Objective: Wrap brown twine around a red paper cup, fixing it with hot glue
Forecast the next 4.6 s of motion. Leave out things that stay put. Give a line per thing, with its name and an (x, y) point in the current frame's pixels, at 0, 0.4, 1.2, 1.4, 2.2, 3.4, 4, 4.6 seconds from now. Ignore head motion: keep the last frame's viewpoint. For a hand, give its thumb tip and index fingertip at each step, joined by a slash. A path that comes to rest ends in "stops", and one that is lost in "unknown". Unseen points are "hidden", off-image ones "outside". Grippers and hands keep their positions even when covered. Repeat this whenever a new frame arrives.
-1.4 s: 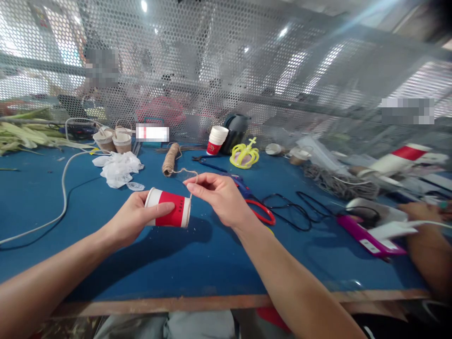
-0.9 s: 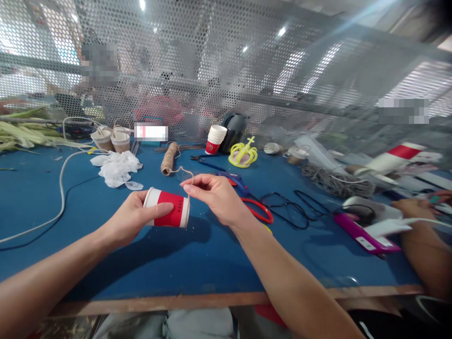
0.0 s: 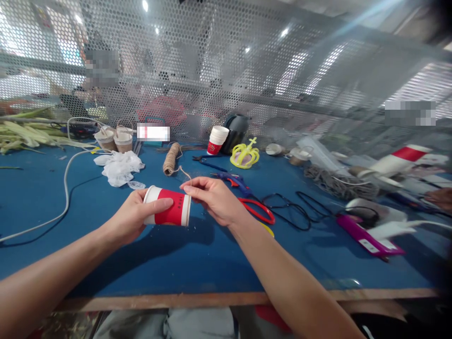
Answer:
red and white paper cup: (169, 207) (163, 199) (165, 195) (166, 195) (167, 197) (165, 200) (177, 221) (177, 231)
brown twine strand: (187, 176) (180, 180) (182, 179) (183, 180) (184, 184) (179, 183) (181, 198) (165, 205)
left hand: (175, 202)/(171, 202) (170, 188)/(169, 191) (173, 200)/(171, 196) (175, 205)/(173, 199) (174, 207)/(173, 205) (172, 191)/(176, 196) (182, 217)/(182, 229) (183, 209)/(183, 221)
right hand: (183, 189)/(182, 187) (190, 175)/(192, 184) (187, 187)/(189, 196) (187, 190)/(188, 196) (188, 194)/(189, 199) (192, 182)/(190, 188) (175, 193)/(177, 198) (154, 199)/(154, 201)

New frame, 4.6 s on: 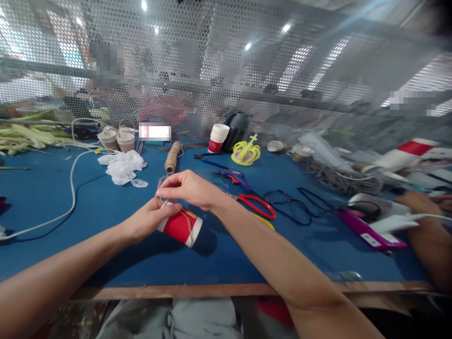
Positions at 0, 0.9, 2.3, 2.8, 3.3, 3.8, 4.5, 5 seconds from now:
red and white paper cup: (180, 225) (170, 199) (163, 195) (163, 195) stops
brown twine strand: (168, 201) (173, 191) (169, 184) (170, 184) (171, 186) stops
blue hot glue gun: (237, 178) (239, 165) (225, 193) (226, 194) (228, 192) (230, 193) (231, 190) (232, 188)
left hand: (185, 204)/(185, 215) (167, 182)/(170, 190) (161, 178)/(162, 185) (162, 178)/(165, 186) (164, 179)/(169, 189) stops
right hand: (157, 195)/(157, 197) (233, 174)/(235, 172) (211, 206)/(219, 209) (213, 206)/(220, 209) (213, 205)/(224, 212) (215, 205)/(228, 215) stops

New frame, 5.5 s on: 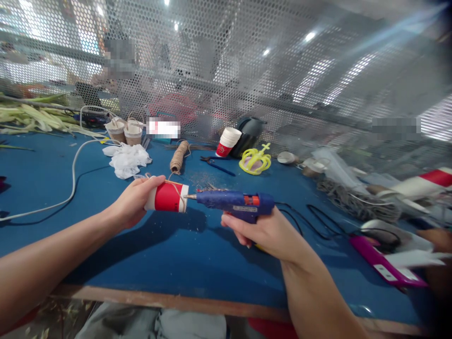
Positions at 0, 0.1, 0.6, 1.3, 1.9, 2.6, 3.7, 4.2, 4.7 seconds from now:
blue hot glue gun: (241, 202) (241, 203) (243, 198) (241, 203) (242, 202) (244, 198) (249, 197) (247, 195) (247, 199)
left hand: (168, 177)/(173, 186) (168, 177)/(172, 186) (170, 176)/(176, 189) (168, 179)/(169, 188) (168, 177)/(173, 188) (168, 177)/(172, 192) (166, 180)/(171, 201) (166, 180)/(171, 197) (165, 177)/(172, 194)
right hand: (222, 217)/(229, 229) (222, 218)/(229, 229) (223, 213)/(230, 225) (221, 217)/(229, 230) (223, 215)/(229, 226) (225, 211)/(230, 223) (229, 211)/(238, 224) (228, 208)/(233, 219) (225, 212)/(230, 223)

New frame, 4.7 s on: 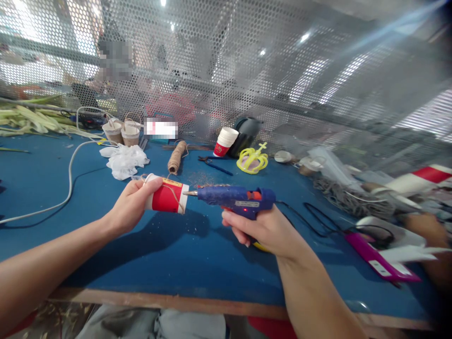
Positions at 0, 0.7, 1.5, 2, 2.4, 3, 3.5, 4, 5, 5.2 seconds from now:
red and white paper cup: (167, 196) (167, 196) (166, 193) (166, 195) (171, 200) (173, 208) stops
brown twine strand: (172, 191) (172, 191) (170, 190) (171, 190) (174, 194) (192, 182) (198, 183) stops
blue hot glue gun: (243, 199) (241, 196) (243, 181) (240, 176) (239, 180) (238, 186) stops
left hand: (163, 178)/(169, 194) (163, 177)/(169, 194) (162, 176)/(166, 191) (163, 178)/(165, 191) (170, 184)/(175, 203) (178, 189)/(184, 205) (181, 196)/(182, 208) stops
right hand: (222, 212)/(227, 222) (221, 209)/(226, 219) (228, 197)/(225, 199) (229, 177)/(236, 186) (208, 183)/(212, 185) (191, 194)/(194, 196) (192, 193)/(196, 196) stops

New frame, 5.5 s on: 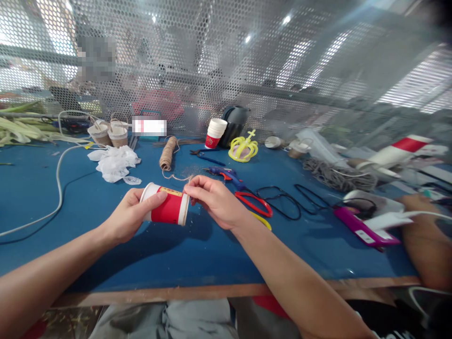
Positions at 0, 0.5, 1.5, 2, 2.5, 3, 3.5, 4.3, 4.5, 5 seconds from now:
red and white paper cup: (166, 205) (165, 206) (164, 205) (165, 205) (162, 195) (161, 195) (162, 195) (167, 199) (171, 203) (169, 205)
brown twine strand: (188, 179) (184, 183) (180, 186) (179, 187) (160, 175) (159, 175) (159, 174) (181, 180) (176, 185) (163, 188)
left hand: (169, 194)/(170, 205) (168, 193)/(168, 205) (167, 190)/(170, 203) (166, 189)/(173, 199) (160, 179)/(167, 185) (161, 179)/(166, 188) (164, 186)/(169, 193) (172, 189)/(175, 193) (180, 195)/(180, 198) (175, 193)/(174, 198)
right hand: (184, 188)/(190, 192) (183, 189)/(189, 192) (181, 189)/(188, 191) (181, 189)/(188, 192) (186, 185)/(187, 192) (182, 198)/(185, 202) (187, 186)/(188, 193) (188, 190)/(190, 195) (184, 189)/(180, 191) (206, 167)/(203, 171)

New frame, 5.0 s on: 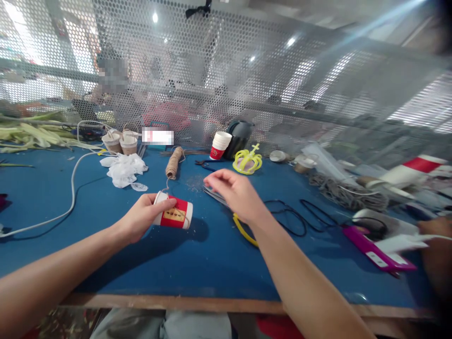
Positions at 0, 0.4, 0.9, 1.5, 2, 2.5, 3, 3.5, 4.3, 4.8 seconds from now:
red and white paper cup: (173, 212) (171, 208) (167, 205) (164, 201) stops
blue hot glue gun: (231, 186) (231, 186) (238, 172) (233, 203) (231, 207) (232, 205) (235, 200) (231, 199) (234, 197) (233, 195)
left hand: (179, 200)/(178, 205) (178, 197)/(177, 203) (173, 191)/(173, 199) (167, 187)/(169, 196) stops
right hand: (210, 177)/(207, 181) (229, 182)/(231, 185) (223, 185)/(224, 188) (217, 215)/(228, 221) (216, 218)/(223, 222) (215, 217)/(227, 225) (217, 215)/(231, 230) (217, 213)/(224, 222) (219, 213)/(229, 225) (220, 211)/(224, 219)

